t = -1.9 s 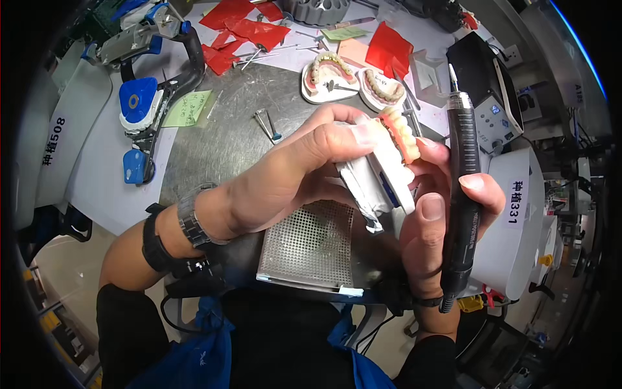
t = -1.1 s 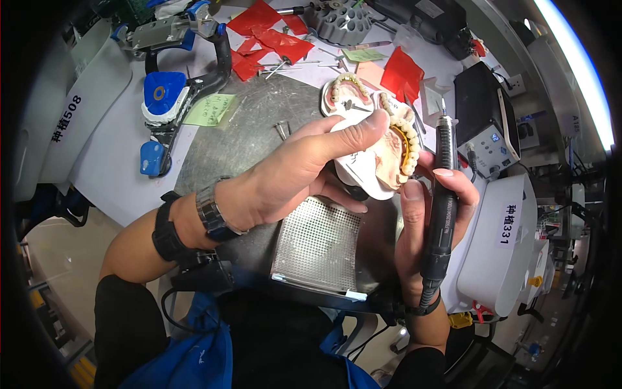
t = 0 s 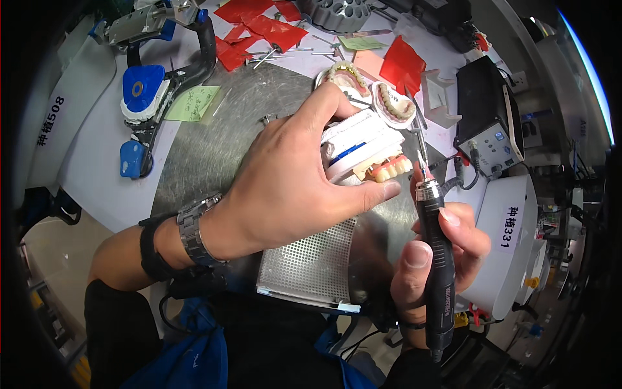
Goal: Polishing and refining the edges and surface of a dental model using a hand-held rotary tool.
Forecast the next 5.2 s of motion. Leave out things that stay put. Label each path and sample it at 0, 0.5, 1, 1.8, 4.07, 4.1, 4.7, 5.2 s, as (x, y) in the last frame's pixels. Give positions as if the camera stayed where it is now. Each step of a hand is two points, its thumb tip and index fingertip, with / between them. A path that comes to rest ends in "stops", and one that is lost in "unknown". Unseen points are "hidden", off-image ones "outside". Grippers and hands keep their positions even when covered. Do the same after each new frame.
white plaster dental model with denture teeth: (365, 151) (367, 158) (364, 160) stops
black rotary handpiece: (438, 258) (417, 270) (405, 264) stops
left hand: (383, 186)/(358, 131) (355, 178)/(352, 116) (348, 173)/(354, 123) (350, 168)/(352, 123) (347, 173)/(352, 128) (347, 173)/(351, 128) (346, 174)/(351, 129) (344, 179)/(350, 129)
right hand: (396, 246)/(445, 213) (383, 246)/(413, 224) (375, 242)/(403, 221) (369, 241)/(400, 217) (376, 241)/(406, 218) (374, 241)/(404, 218) (370, 240)/(398, 217) (379, 244)/(401, 220)

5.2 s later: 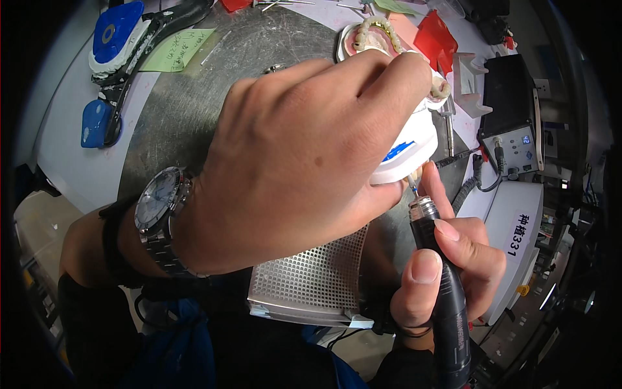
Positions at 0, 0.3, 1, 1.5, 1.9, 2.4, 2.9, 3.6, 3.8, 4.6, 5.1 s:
white plaster dental model with denture teeth: (402, 148) (403, 148) (401, 145) (404, 149) (405, 145) (402, 129) (410, 130) (428, 162) (418, 178) (424, 175) (434, 133)
black rotary handpiece: (446, 287) (447, 287) (445, 288) (448, 288) (453, 286) (459, 243) (443, 225) (488, 232) (485, 243) (487, 245) (510, 275)
left hand: (372, 162)/(396, 98) (374, 159)/(397, 98) (371, 165)/(394, 99) (369, 160)/(397, 98) (374, 166)/(400, 97) (421, 153)/(392, 103) (388, 88)/(388, 84) (460, 186)/(437, 130) (459, 135)/(438, 143) (451, 105)/(439, 163) (416, 204)/(446, 66)
right hand: (421, 263)/(444, 230) (420, 259)/(442, 231) (409, 270)/(440, 234) (419, 270)/(444, 235) (424, 270)/(449, 232) (428, 184)/(457, 156) (455, 172)/(455, 151) (465, 181)/(478, 156) (465, 189)/(477, 159) (475, 179)/(470, 159) (533, 295)/(531, 176)

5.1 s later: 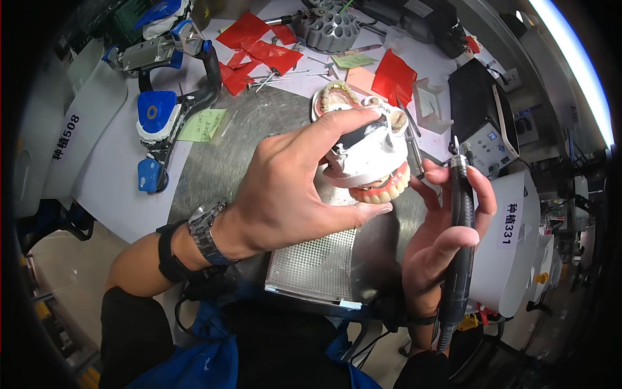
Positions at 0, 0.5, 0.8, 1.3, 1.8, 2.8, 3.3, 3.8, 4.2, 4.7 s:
black rotary handpiece: (461, 243) (431, 270) (427, 273) (426, 270) (426, 269) (426, 270) (424, 270) (424, 269) (410, 271) (406, 267)
left hand: (370, 207)/(366, 112) (365, 197)/(365, 113) (359, 198)/(360, 118) unknown
right hand: (477, 249)/(468, 163) (418, 278)/(442, 228) (411, 272)/(433, 235) (413, 271)/(434, 236) (411, 271)/(433, 236) (410, 274)/(431, 233) (408, 274)/(430, 236) (412, 274)/(433, 235) (391, 270)/(418, 236) (388, 267)/(415, 230)

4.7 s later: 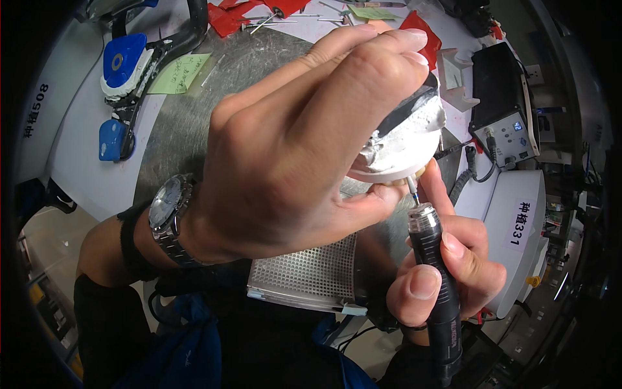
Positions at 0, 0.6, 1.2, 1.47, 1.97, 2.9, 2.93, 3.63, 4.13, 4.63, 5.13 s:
white plaster dental model with denture teeth: (400, 134) (404, 137) (401, 137) (397, 136) (416, 146) (417, 139) (417, 139) (402, 134) (401, 133) (410, 134) (407, 135)
black rotary handpiece: (439, 284) (443, 281) (443, 280) (465, 283) (480, 301) (476, 296) (477, 295) (474, 290) (475, 289) (478, 286) (479, 284)
left hand: (368, 152)/(415, 63) (366, 140)/(423, 65) (362, 146)/(422, 68) (375, 166)/(415, 68) (392, 198)/(454, 104) (378, 176)/(466, 115) (379, 177)/(467, 115) (341, 138)/(398, 97) (343, 137)/(401, 100) (386, 147)/(461, 104) (380, 153)/(464, 116)
right hand: (417, 283)/(454, 235) (423, 282)/(457, 233) (420, 284)/(452, 236) (449, 290)/(479, 239) (468, 307)/(495, 250) (457, 297)/(485, 246) (458, 296)/(486, 246) (455, 288)/(478, 243) (458, 289)/(475, 240) (467, 284)/(481, 237) (470, 283)/(482, 235)

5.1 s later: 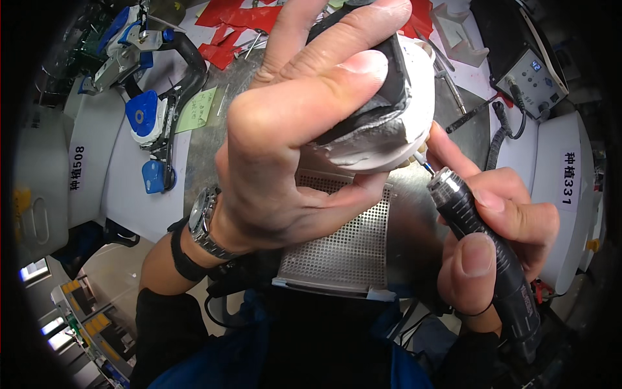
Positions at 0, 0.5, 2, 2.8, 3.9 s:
white plaster dental model with denture teeth: (377, 107) (374, 110) (372, 106) (390, 120) hidden
black rotary handpiece: (494, 258) (499, 249) (511, 262) (517, 293) (401, 184)
left hand: (377, 132)/(390, 64) (368, 135)/(362, 51) (370, 156)/(343, 45) (392, 189)/(359, 75) (284, 103)/(336, 91)
right hand: (480, 257)/(493, 196) (495, 254)/(503, 190) (497, 288)/(516, 210) (471, 286)/(508, 228) (373, 143)/(407, 123)

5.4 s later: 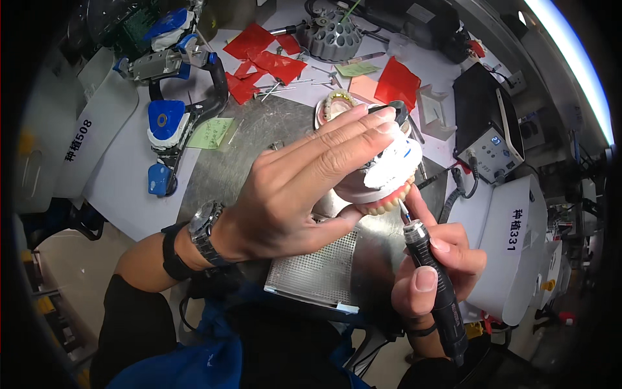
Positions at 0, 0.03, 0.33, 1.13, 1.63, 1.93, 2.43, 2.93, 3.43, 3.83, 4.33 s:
black rotary handpiece: (436, 287) (435, 286) (432, 290) (430, 278) (430, 277) (433, 278) stops
left hand: (351, 195)/(386, 128) (350, 195)/(385, 129) (355, 195)/(393, 139) (344, 193)/(386, 130) unknown

